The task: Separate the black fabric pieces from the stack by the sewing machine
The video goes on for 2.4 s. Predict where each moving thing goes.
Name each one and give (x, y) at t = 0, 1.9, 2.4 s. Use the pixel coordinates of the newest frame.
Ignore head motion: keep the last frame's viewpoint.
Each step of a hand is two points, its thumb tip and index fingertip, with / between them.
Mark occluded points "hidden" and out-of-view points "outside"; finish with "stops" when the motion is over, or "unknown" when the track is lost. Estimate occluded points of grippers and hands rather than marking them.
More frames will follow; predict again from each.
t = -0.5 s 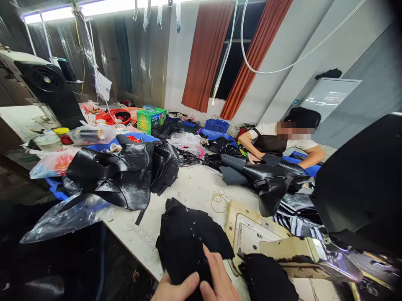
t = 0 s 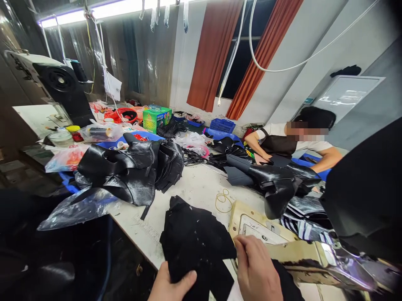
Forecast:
stack of black fabric pieces: (195, 247) (189, 243) (185, 242)
left hand: (195, 270)/(189, 262) (187, 260)/(189, 258) (179, 260)/(186, 252)
right hand: (230, 245)/(228, 247) (205, 251)/(200, 260) (198, 239)/(190, 235)

